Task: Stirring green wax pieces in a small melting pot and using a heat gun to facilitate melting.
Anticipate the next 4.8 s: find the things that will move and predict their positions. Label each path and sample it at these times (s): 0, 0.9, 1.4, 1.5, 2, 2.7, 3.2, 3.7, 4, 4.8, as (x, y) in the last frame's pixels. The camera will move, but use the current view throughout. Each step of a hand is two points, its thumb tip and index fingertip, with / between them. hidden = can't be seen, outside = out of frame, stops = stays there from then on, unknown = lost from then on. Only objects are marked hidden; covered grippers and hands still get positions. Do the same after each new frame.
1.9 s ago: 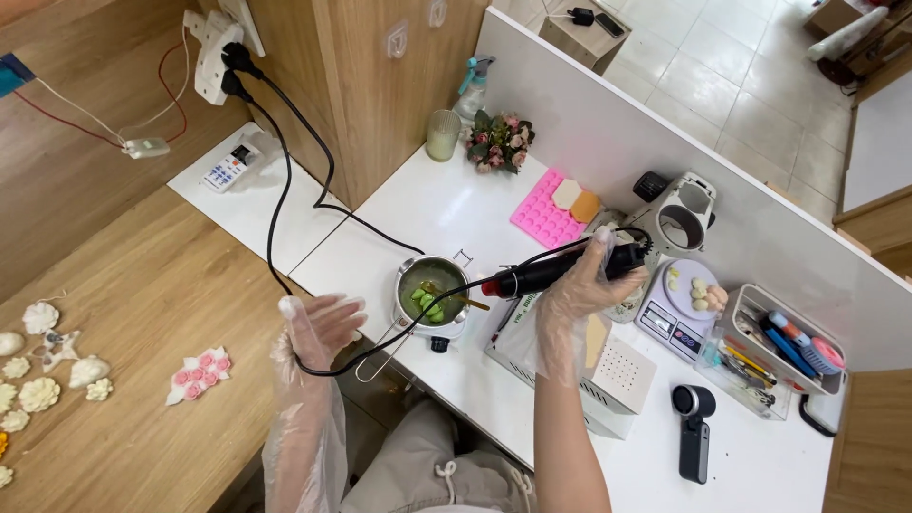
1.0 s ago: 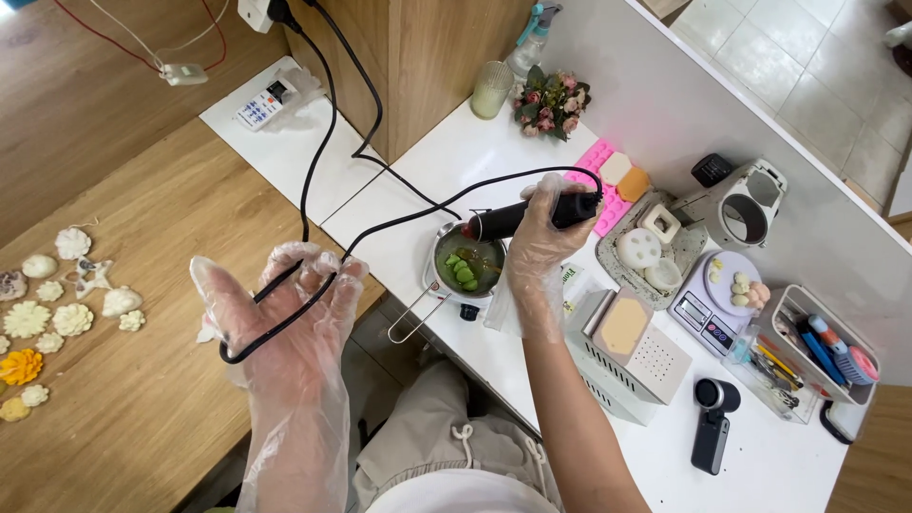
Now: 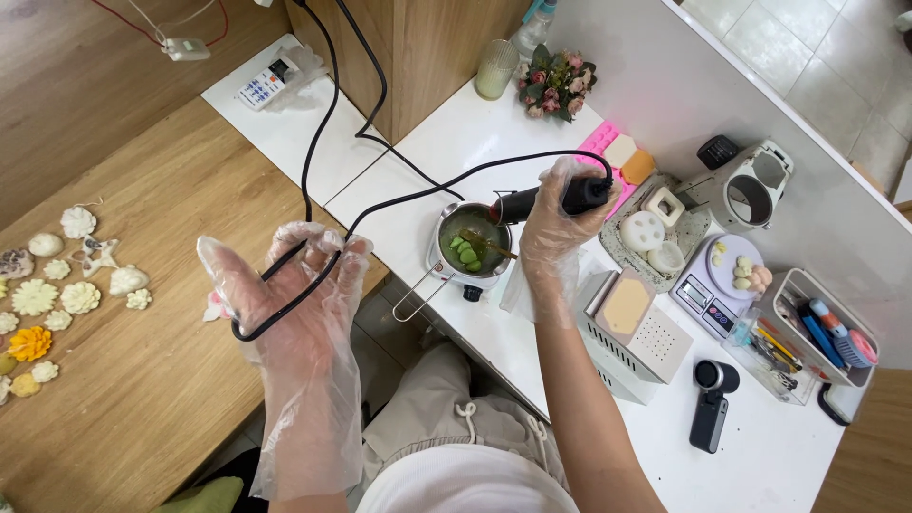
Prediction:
black heat gun with red nozzle: (544, 202) (536, 203) (522, 203) (523, 205) (519, 206) (534, 208) (539, 212) (532, 212) (519, 223) (543, 218)
left hand: (197, 255)/(303, 243) (200, 254)/(307, 244) (212, 249)/(316, 245) (212, 248)/(314, 244) (218, 252)/(320, 244) (214, 261)/(318, 252) (214, 265)/(323, 246) (227, 266)/(328, 250) (227, 260)/(332, 247) (249, 254)/(347, 249)
right hand: (557, 166)/(579, 170) (554, 163)/(572, 169) (546, 164)/(562, 171) (547, 165)/(561, 174) (543, 164)/(556, 175) (552, 173)/(577, 178) (557, 180)/(577, 189) (556, 178)/(577, 186) (546, 180)/(561, 187) (561, 187)/(581, 196)

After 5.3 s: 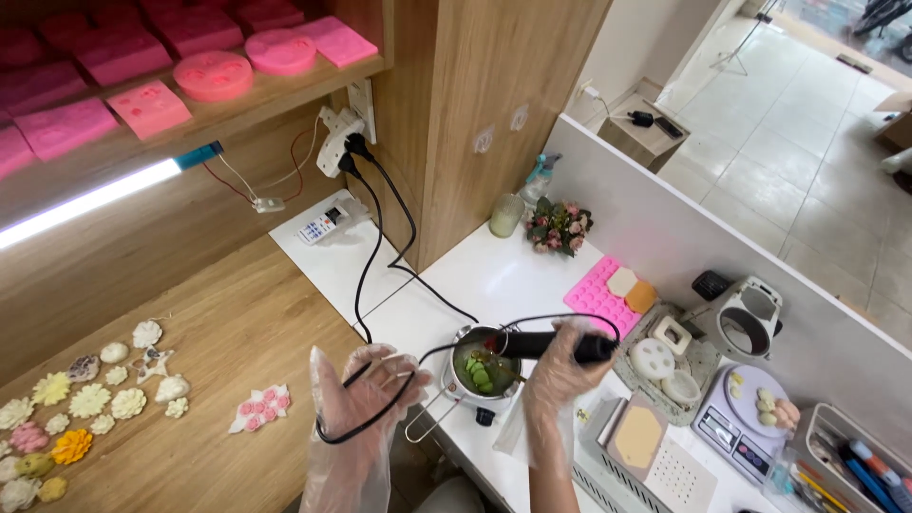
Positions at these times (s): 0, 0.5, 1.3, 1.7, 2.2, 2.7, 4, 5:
black heat gun with red nozzle: (547, 345) (564, 370) (561, 367) (560, 366) (559, 369) (558, 371) (563, 361) (536, 345)
left hand: (310, 356)/(386, 354) (330, 343)/(398, 353) (333, 349)/(396, 356) (339, 342)/(407, 359) (334, 348)/(401, 360) (348, 347)/(411, 366) (344, 338)/(411, 356) (341, 346)/(407, 362)
right hand: (569, 319)/(588, 328) (599, 347)/(615, 361) (591, 344)/(615, 357) (587, 345)/(609, 356) unknown

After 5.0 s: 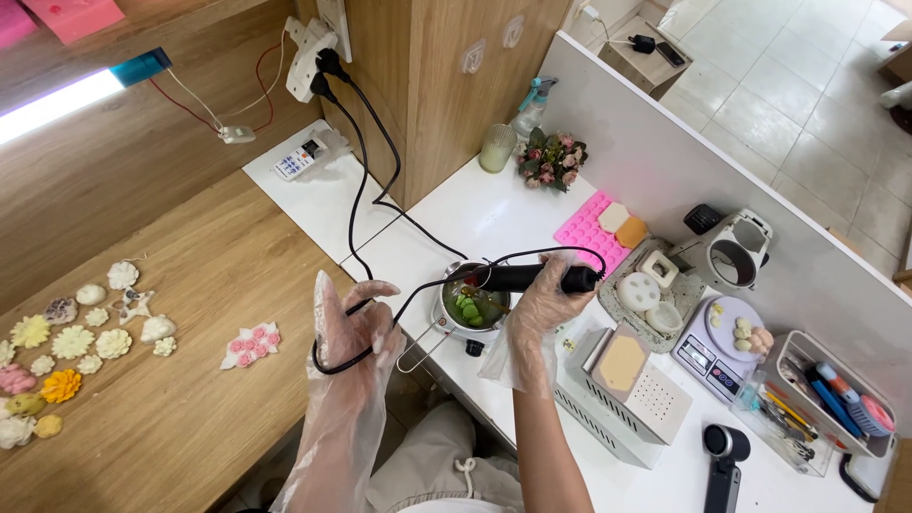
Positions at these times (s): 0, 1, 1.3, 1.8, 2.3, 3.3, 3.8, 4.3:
black heat gun with red nozzle: (526, 279) (531, 267) (526, 270) (507, 259) stops
left hand: (319, 279)/(392, 296) (343, 278)/(398, 292) (337, 279)/(395, 293) (326, 279)/(387, 291) (315, 282)/(375, 294) stops
right hand: (560, 256)/(578, 262) (577, 233)/(566, 240) (574, 235)/(562, 242) (539, 219)/(539, 230) (527, 216)/(530, 231) (507, 214)/(518, 224) stops

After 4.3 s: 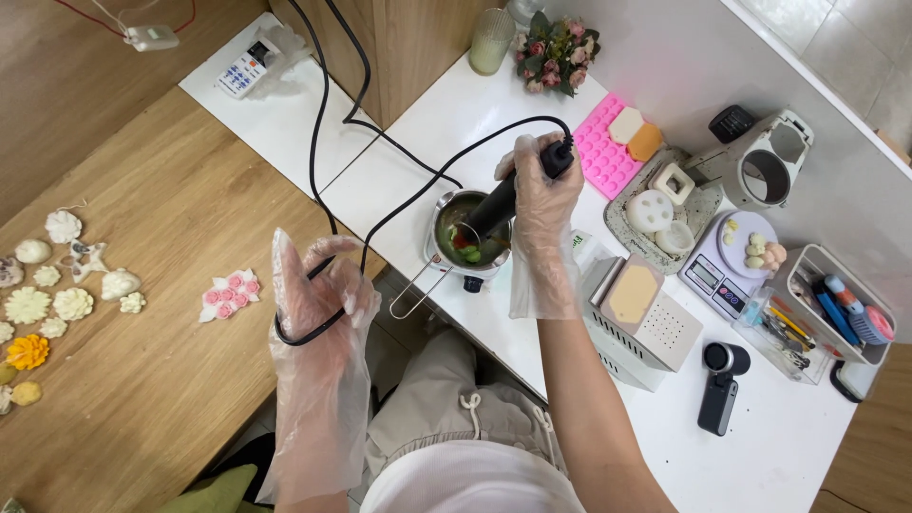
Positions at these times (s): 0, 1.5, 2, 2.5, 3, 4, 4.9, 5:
black heat gun with red nozzle: (509, 197) (519, 175) (515, 177) (513, 179) (502, 182) (484, 201) (513, 201) (513, 202)
left hand: (277, 239)/(352, 250) (275, 241)/(353, 250) (272, 242)/(355, 251) (274, 242)/(353, 252) (266, 249)/(345, 257) (273, 251)/(352, 254) (304, 243)/(375, 255) (304, 246)/(376, 259)
right hand: (520, 137)/(532, 153) (508, 135)/(524, 148) (504, 131)/(520, 145) (498, 132)/(518, 145) (481, 139)/(498, 148) (500, 138)/(527, 138) (541, 141)/(572, 156) (539, 144)/(570, 160)

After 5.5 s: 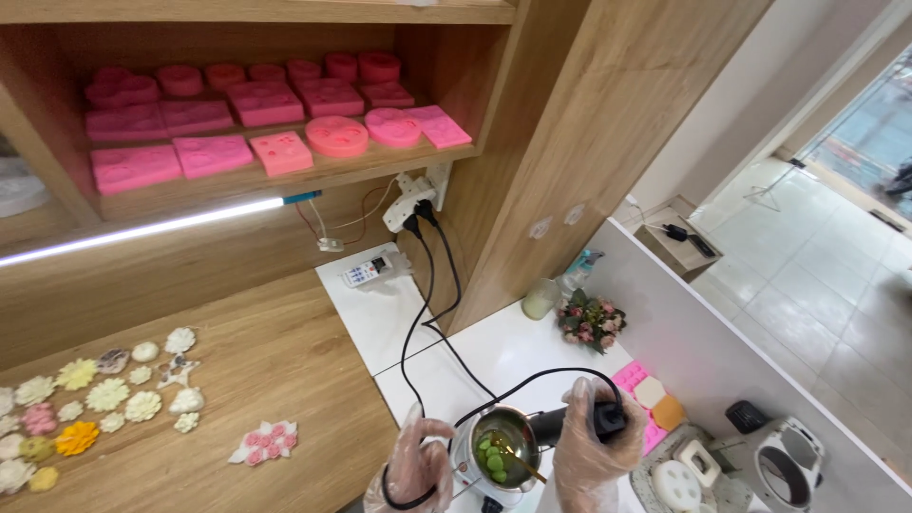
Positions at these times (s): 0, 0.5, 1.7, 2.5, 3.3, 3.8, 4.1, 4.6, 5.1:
black heat gun with red nozzle: (570, 423) (508, 461) (390, 394) (368, 371) (370, 356) stops
gold stirring spoon: (526, 466) (526, 466) (526, 466) (526, 466) (526, 466) (526, 466) (524, 448) (527, 445) (547, 450)
left hand: (407, 411)/(445, 434) (467, 451)/(508, 448) (385, 388)/(396, 400) (356, 408)/(375, 401) (392, 446)/(400, 401) (422, 435)/(415, 433) (470, 489)/(462, 493) (473, 479)/outside (467, 471)/(472, 505)
right hand: (579, 388)/(606, 396) outside outside outside outside/(552, 512) (560, 502)/(584, 485) (550, 456)/(570, 454) (541, 437)/(534, 440) (562, 445)/(555, 445)

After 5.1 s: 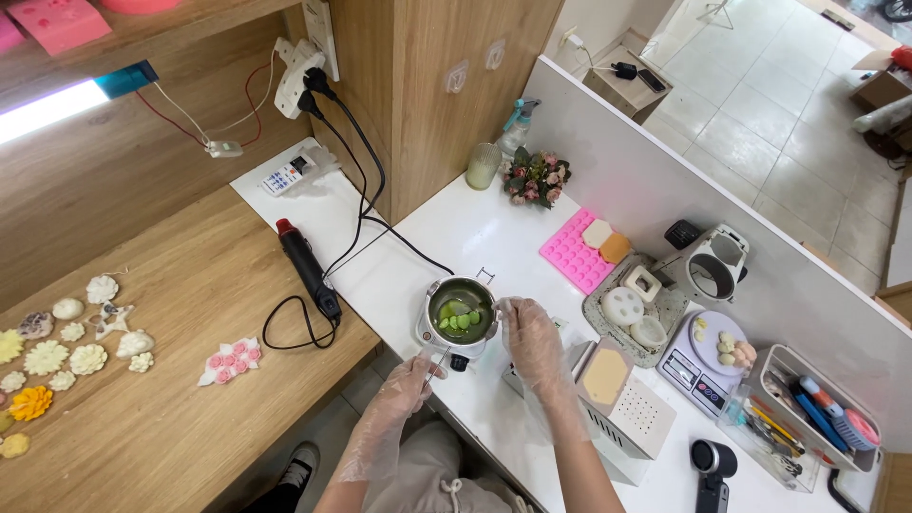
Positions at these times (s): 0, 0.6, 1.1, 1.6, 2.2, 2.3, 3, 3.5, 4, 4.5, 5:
gold stirring spoon: (486, 312) (487, 314) (475, 318) (473, 317) (464, 320) (469, 316) (478, 315) (474, 314) (478, 321) (491, 330) (487, 331)
left hand: (426, 351)/(438, 378) (426, 347)/(439, 375) (426, 352)/(438, 377) (430, 351)/(440, 379) (426, 356)/(438, 381) (425, 357)/(438, 382) (423, 351)/(435, 379) (425, 351)/(434, 379) (424, 351)/(433, 377) (419, 357)/(424, 376) (406, 332)/(395, 324)
right hand: (503, 304)/(498, 307) (500, 315)/(496, 313) (490, 316)/(490, 317) (478, 310)/(482, 316) (472, 310)/(476, 314) (480, 305)/(482, 313) (485, 300)/(483, 312) (498, 308)/(492, 311) (502, 309)/(495, 317) (504, 332)/(514, 334) (528, 348)/(529, 345)

